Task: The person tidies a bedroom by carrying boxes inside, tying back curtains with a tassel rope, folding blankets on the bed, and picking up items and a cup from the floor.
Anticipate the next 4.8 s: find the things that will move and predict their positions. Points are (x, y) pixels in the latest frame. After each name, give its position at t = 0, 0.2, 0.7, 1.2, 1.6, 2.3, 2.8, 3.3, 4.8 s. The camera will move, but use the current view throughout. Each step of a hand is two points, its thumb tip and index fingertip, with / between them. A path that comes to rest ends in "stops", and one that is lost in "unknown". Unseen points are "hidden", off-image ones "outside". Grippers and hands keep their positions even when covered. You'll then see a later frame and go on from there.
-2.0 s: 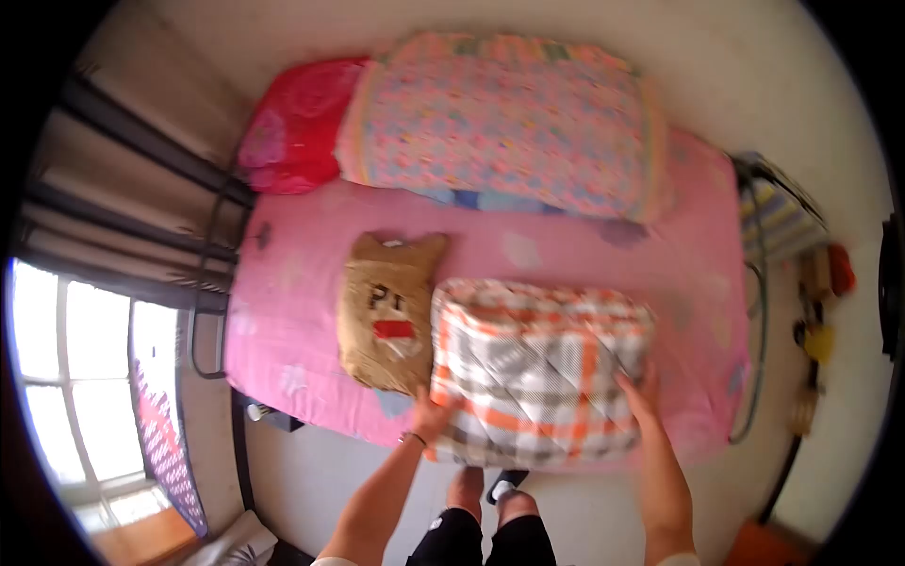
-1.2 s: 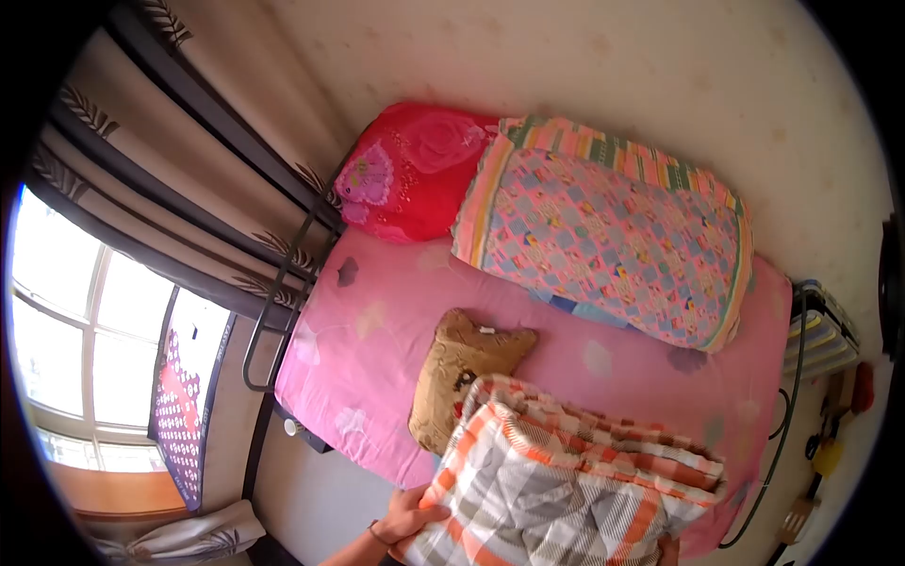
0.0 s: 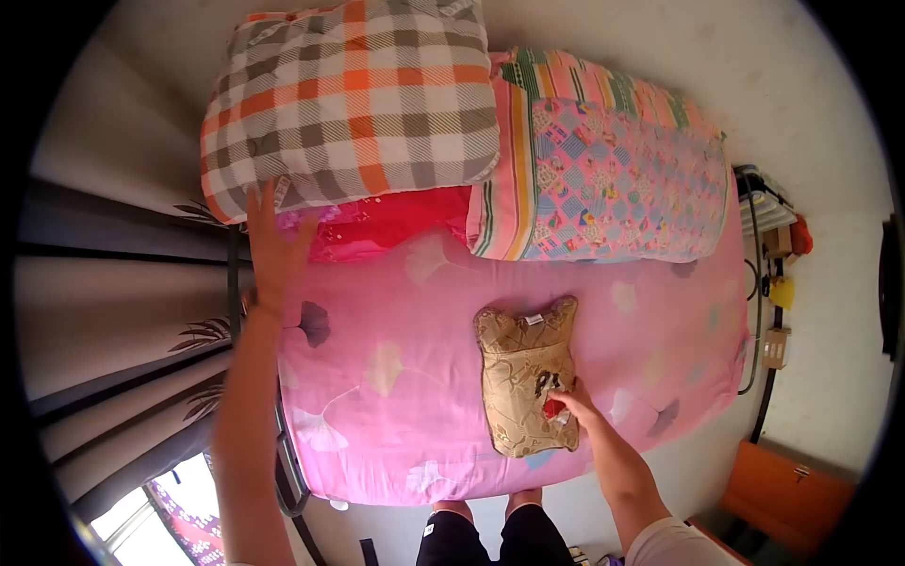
small brown pillow: (527, 378) (525, 386) (478, 417) (311, 52) stops
white paper cup with dark contents: (339, 504) (339, 504) (339, 504) (339, 504) (339, 504) (339, 504) (339, 504) (338, 504) outside
black rectangular case: (344, 487) (344, 487) (344, 487) (344, 487) (344, 487) (344, 487) (344, 487) (344, 487) (313, 524)
left hand: (315, 223)/(275, 186) (430, 401)/(421, 379) (387, 491)/(419, 458) (296, 263)/(343, 230) unknown
right hand: (549, 394)/(562, 374) (544, 408)/(547, 400) (668, 537)/(684, 447) outside/(599, 525) outside outside outside (343, 520)/(326, 508) outside/(399, 565)

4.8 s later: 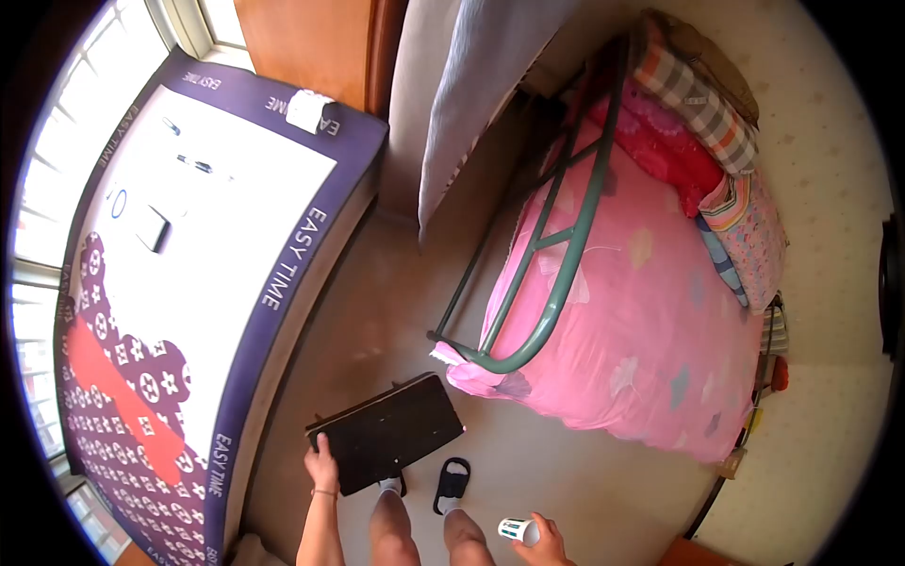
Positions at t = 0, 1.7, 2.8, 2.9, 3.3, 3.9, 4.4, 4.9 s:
white paper cup with dark contents: (518, 531) outside outside outside outside outside outside outside
black rectangular case: (386, 433) (518, 341) hidden hidden hidden hidden hidden hidden
left hand: (321, 435)/(328, 439) (509, 493)/(503, 491) (714, 532)/(715, 531) (727, 554)/(726, 555) (711, 548)/(713, 545) outside outside outside
right hand: (518, 544)/(536, 514) outside outside outside outside outside outside outside

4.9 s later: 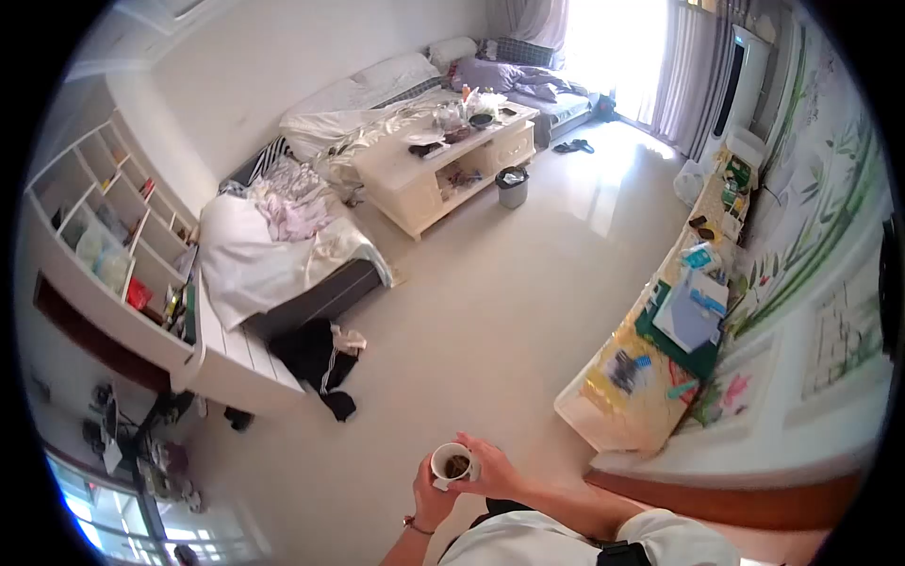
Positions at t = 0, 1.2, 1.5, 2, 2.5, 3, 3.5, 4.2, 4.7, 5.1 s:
white paper cup with dark contents: (452, 466) (508, 132) (514, 133) hidden hidden hidden hidden hidden hidden hidden
left hand: (465, 478)/(439, 454) (511, 127)/(501, 122) (513, 141)/(500, 140) (508, 149)/(504, 152) (560, 218)/(569, 221) (536, 389)/(544, 391) outside/(608, 564) outside (776, 553)/(772, 551) unknown
right hand: (452, 484)/(459, 438) (548, 137)/(553, 140) (552, 130)/(557, 135) (551, 122)/(558, 129) (522, 196)/(525, 206) (401, 398)/(396, 406) outside unknown

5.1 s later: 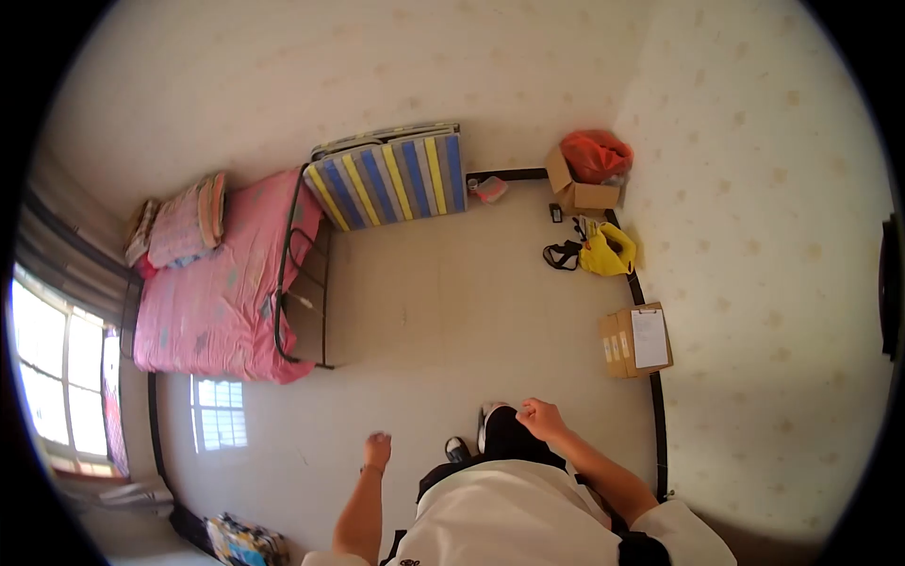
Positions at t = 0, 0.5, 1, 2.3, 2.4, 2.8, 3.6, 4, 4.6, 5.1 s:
clear plastic box with pink handle: (491, 190) (491, 190) (491, 190) (528, 181) (541, 171) (607, 199) (597, 214) (599, 218) (570, 215) (551, 218)
white mailer with yellow label: (587, 226) (587, 226) (587, 226) (587, 226) (587, 226) (587, 226) hidden hidden (556, 217) (564, 231)
left hand: (387, 439)/(383, 437) (424, 234)/(422, 238) (483, 181)/(481, 185) (515, 171)/(516, 175) (527, 159)/(529, 162) (511, 160)/(509, 159) (480, 180)/(478, 171) (483, 180)/(484, 172) (520, 201)/(520, 200) (533, 233)/(531, 235)
right hand: (517, 417)/(522, 405) (516, 222)/(521, 224) (511, 196)/(515, 198) (540, 183)/(542, 184) (553, 178)/(554, 179) (610, 213)/(612, 217) (593, 215)/(593, 220) (592, 219)/(593, 223) (560, 234)/(562, 233) (556, 233)/(553, 237)

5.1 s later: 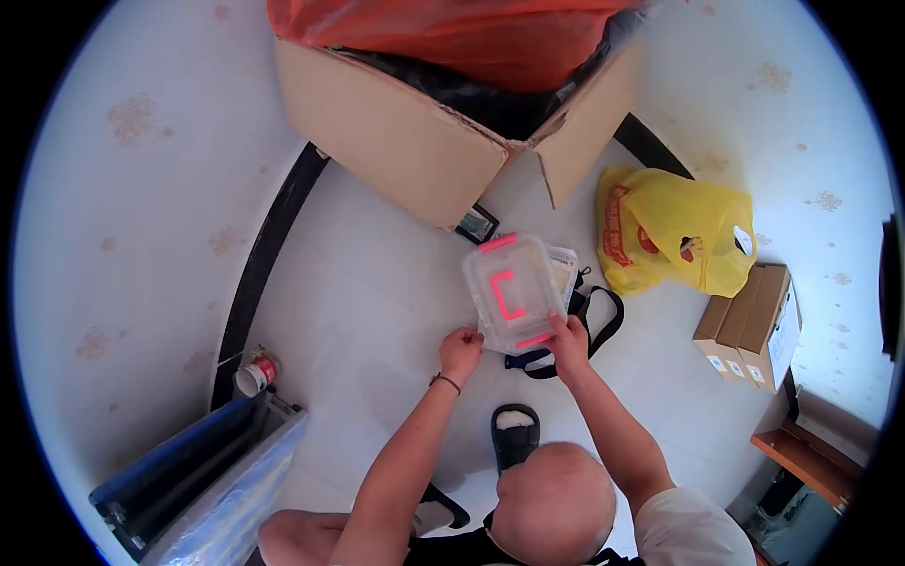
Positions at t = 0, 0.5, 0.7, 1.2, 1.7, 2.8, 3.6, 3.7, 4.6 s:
clear plastic box with pink handle: (513, 293) (599, 177) (602, 170) (577, 167) stops
white mailer with yellow label: (557, 272) (437, 342) (417, 351) (415, 354) (462, 320) (372, 350) stops
blue lanyard: (526, 359) (454, 368) (436, 376) (435, 380) (468, 358) (416, 365) (416, 365) hidden hidden
black ID badge holder: (478, 224) (478, 224) (478, 224) (478, 224) (478, 224) (390, 329) (396, 337) (380, 341) (380, 341)
small black jewelry box: hidden hidden hidden hidden hidden (444, 217) (458, 318) (436, 334) (441, 355)
left hand: (481, 335)/(479, 337) (377, 363)/(375, 364) (359, 373)/(358, 373) (377, 373)/(374, 370) (412, 316)/(411, 312) (381, 338)/(379, 334) (404, 335)/(378, 316) (390, 335)/(403, 308) (415, 367)/(446, 334)
right hand: (555, 313)/(550, 322) (597, 193)/(587, 200) (577, 197)/(567, 205) (446, 329)/(450, 313) (510, 285)/(520, 264) (439, 232)/(447, 211) (447, 347)/(443, 292) (430, 366)/(428, 307) (440, 341)/(419, 294)

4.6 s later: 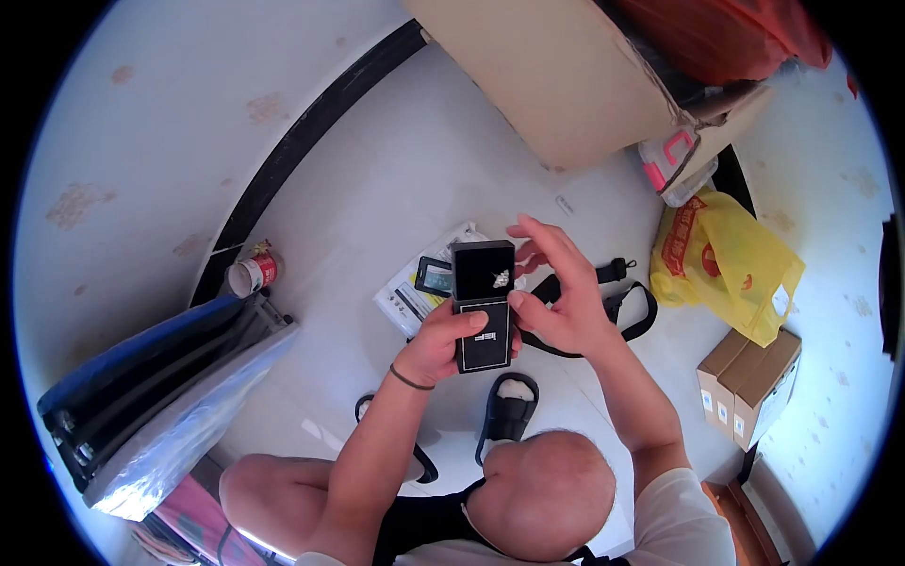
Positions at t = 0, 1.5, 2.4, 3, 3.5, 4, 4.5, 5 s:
white mailer with yellow label: (421, 290) (444, 285) (604, 206) (601, 198) stops
black ID badge holder: (437, 277) (479, 265) (639, 213) stops
small black jewelry box: (482, 306) (626, 187) hidden hidden hidden hidden hidden hidden
red and white cup: (253, 275) (253, 275) (245, 240) (333, 209) (382, 247) (488, 232) outside hidden
dried flower stem: hidden hidden (151, 278) (151, 278) (151, 278) (260, 243) hidden hidden
left hand: (480, 316)/(513, 286) (396, 292)/(393, 281) (242, 269)/(211, 256) (324, 247)/(305, 219) (358, 272)/(350, 235) (269, 242)/(267, 238) outside outside
right hand: (520, 294)/(518, 231) (491, 274)/(499, 266) (644, 233)/(660, 234) (555, 305)/(562, 290) (396, 243)/(368, 228) (476, 262)/(493, 199) unknown

